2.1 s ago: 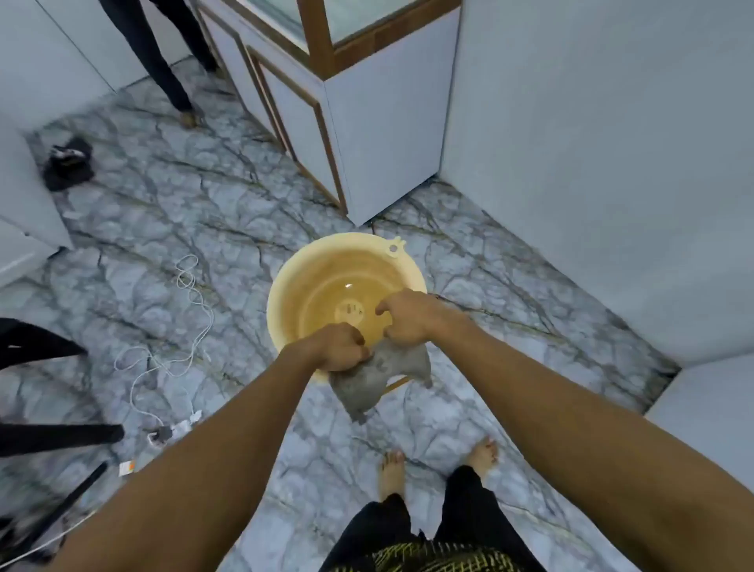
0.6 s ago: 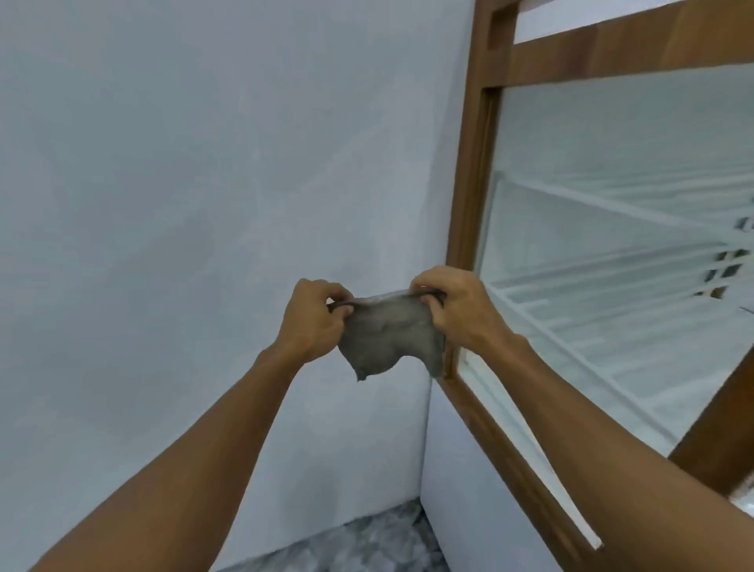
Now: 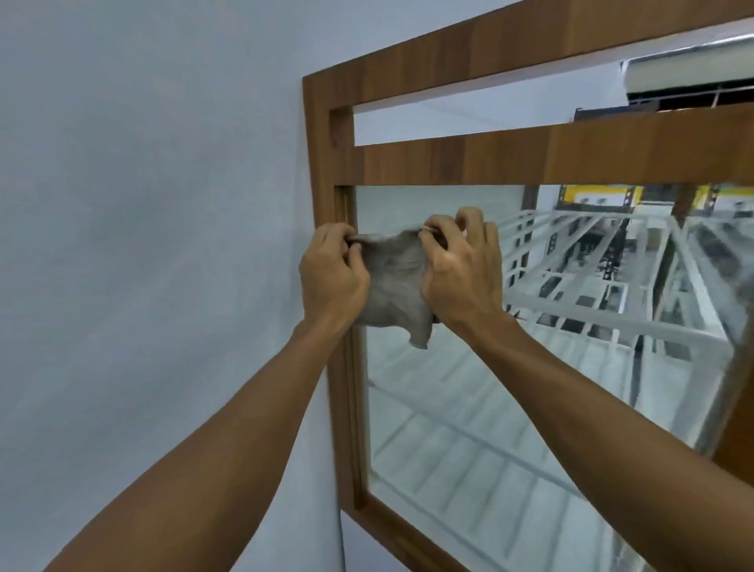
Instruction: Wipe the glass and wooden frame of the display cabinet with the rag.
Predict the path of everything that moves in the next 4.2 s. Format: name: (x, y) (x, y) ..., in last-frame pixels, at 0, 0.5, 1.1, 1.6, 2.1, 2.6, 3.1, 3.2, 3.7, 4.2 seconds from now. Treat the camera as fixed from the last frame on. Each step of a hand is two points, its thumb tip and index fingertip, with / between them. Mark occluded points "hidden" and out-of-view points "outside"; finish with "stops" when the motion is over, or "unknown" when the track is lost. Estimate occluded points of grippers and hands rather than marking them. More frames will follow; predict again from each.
grey cloth rag: (392, 281) (393, 240) (399, 242) (413, 250) (476, 248) (532, 259) (647, 269) (643, 271) (634, 276) (642, 272)
left hand: (349, 246)/(355, 240) (416, 235)/(375, 199) (441, 238)/(403, 197) (454, 250)/(435, 204) (543, 237)/(490, 189) (608, 243)/(545, 193) outside/(741, 191) (744, 286)/(725, 207) (738, 294)/(704, 210) (750, 295)/outside
right hand: (431, 252)/(428, 234) (436, 221)/(435, 209) (459, 253)/(469, 204) (520, 255)/(530, 203) (598, 265)/(602, 207) (726, 282)/outside outside outside outside outside

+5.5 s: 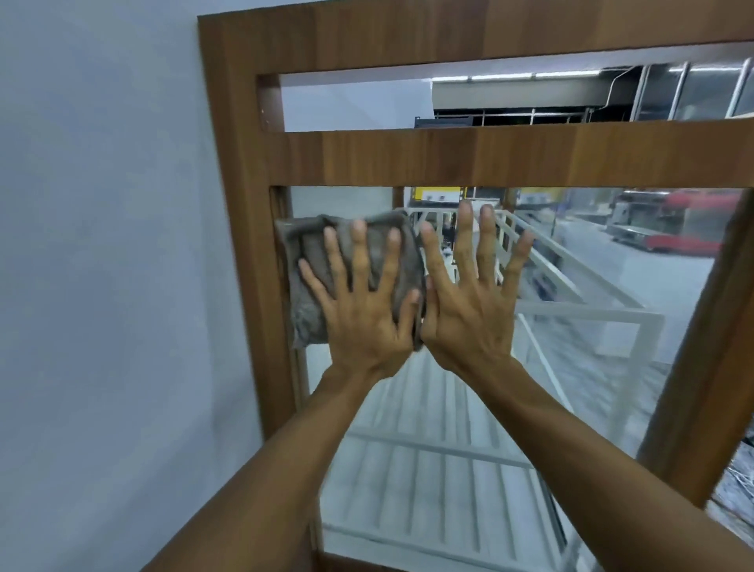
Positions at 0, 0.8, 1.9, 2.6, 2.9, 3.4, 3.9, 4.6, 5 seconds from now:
grey cloth rag: (351, 278) (428, 302) (610, 300) (545, 327) (466, 325) (352, 351) (365, 361) (368, 403) (415, 391)
left hand: (416, 282)/(388, 228) (489, 316)/(473, 259) (691, 302)/(670, 244) (613, 335)/(596, 280) (522, 334)/(505, 279) (403, 350)/(367, 305) (419, 374)/(407, 322) (419, 412)/(404, 366) (473, 406)/(456, 358)
right hand: (427, 264)/(434, 216) (543, 313)/(565, 264) (731, 342)/outside (680, 348)/(715, 295) (572, 352)/(597, 303) (452, 348)/(463, 303) (443, 358)/(449, 314) (472, 387)/(477, 349) (531, 421)/(547, 382)

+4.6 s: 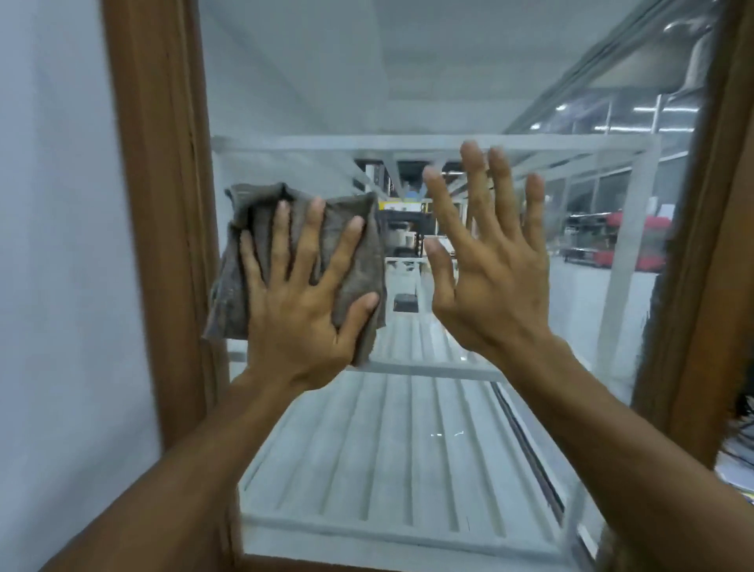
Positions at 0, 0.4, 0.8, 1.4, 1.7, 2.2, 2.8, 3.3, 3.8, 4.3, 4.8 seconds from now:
grey cloth rag: (300, 269) (363, 241) (428, 279) (577, 305) (588, 274) (527, 318) (357, 325) (257, 324) (458, 319) (573, 351) (427, 377)
left hand: (372, 284)/(350, 214) (442, 258)/(417, 182) (511, 295)/(488, 217) (658, 343)/(676, 265) (682, 311)/(696, 232) (610, 355)/(613, 275) (422, 351)/(415, 277) (321, 330)/(285, 259) (544, 344)/(529, 264) (660, 403)/(673, 330) (487, 411)/(491, 342)
right hand: (439, 229)/(443, 162) (517, 270)/(535, 203) (605, 321)/(641, 247) (688, 371)/(743, 304) (690, 374)/(740, 304) (649, 385)/(703, 317) (440, 382)/(453, 311) (386, 371)/(389, 310) (576, 375)/(598, 306) (667, 416)/(699, 347) (535, 426)/(556, 362)

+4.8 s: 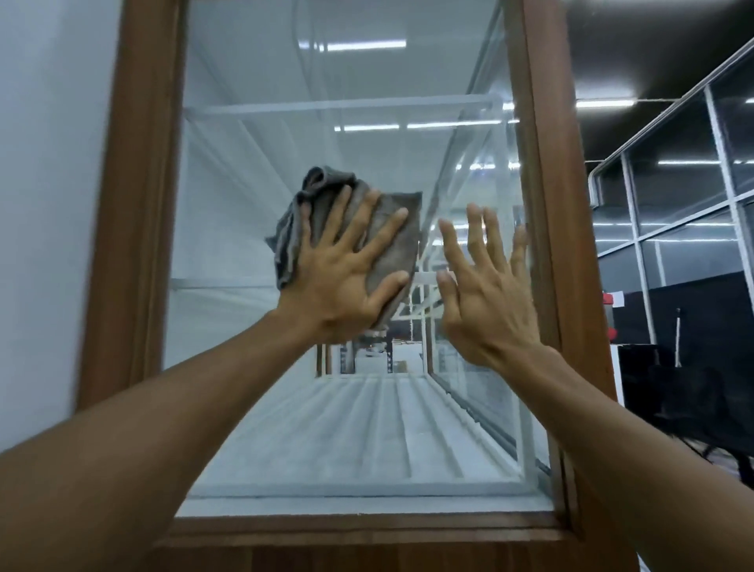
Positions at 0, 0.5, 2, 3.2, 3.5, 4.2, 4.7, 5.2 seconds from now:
grey cloth rag: (348, 242) (212, 243) (414, 266) (262, 311) (197, 300) (257, 323) (437, 322) (420, 338)
left hand: (402, 268)/(397, 206) (268, 248)/(248, 192) (477, 287)/(459, 227) (311, 328)/(309, 270) (257, 310)/(232, 251) (320, 331)/(295, 271) (507, 341)/(492, 277) (492, 354)/(467, 290)
right hand: (442, 270)/(449, 214) (322, 282)/(323, 231) (554, 307)/(564, 248) (333, 322)/(350, 262) (313, 324)/(345, 260) (345, 339)/(341, 283) (524, 346)/(539, 282) (517, 361)/(542, 300)

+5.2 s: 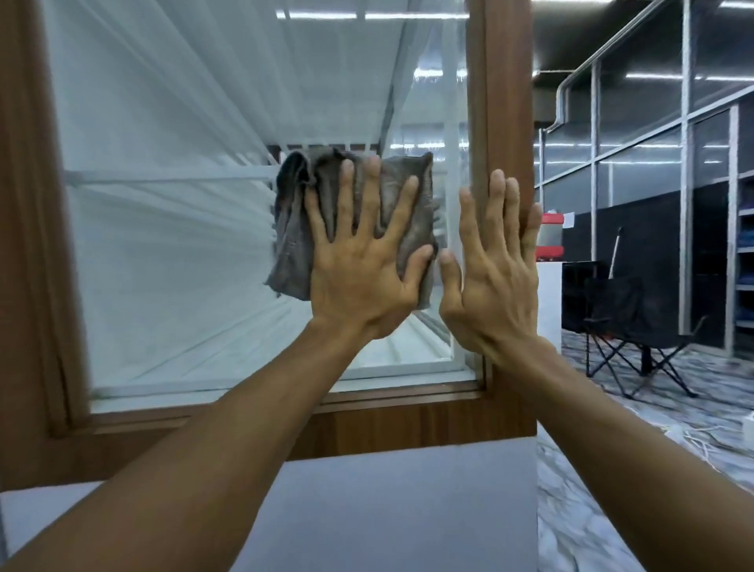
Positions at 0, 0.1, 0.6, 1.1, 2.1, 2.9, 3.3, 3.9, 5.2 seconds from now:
grey cloth rag: (353, 228) (372, 251) (199, 258) (100, 261) (385, 260) (309, 278) (210, 292) (124, 334) hidden
left hand: (424, 241)/(401, 174) (436, 279)/(428, 211) (267, 273)/(242, 205) (169, 269)/(132, 202) (448, 281)/(433, 214) (376, 288)/(354, 226) (281, 303)/(254, 240) (192, 358)/(191, 292) unknown
right hand: (448, 246)/(475, 183) (439, 249)/(464, 184) (312, 268)/(313, 204) (224, 290)/(223, 224) (460, 287)/(471, 220) (411, 316)/(428, 252) (309, 305)/(315, 241) (262, 329)/(247, 266) (361, 401)/(405, 316)

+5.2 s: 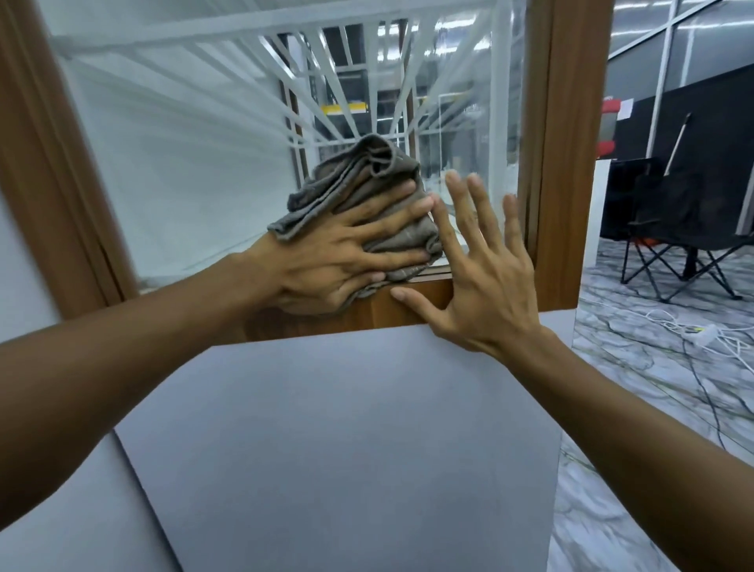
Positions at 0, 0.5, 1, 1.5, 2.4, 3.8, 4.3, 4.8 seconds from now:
grey cloth rag: hidden hidden (289, 234) (144, 255) outside outside outside outside
right hand: (397, 277)/(443, 186) (451, 269)/(544, 189) (361, 277)/(407, 176) (198, 268)/(196, 188) outside outside unknown

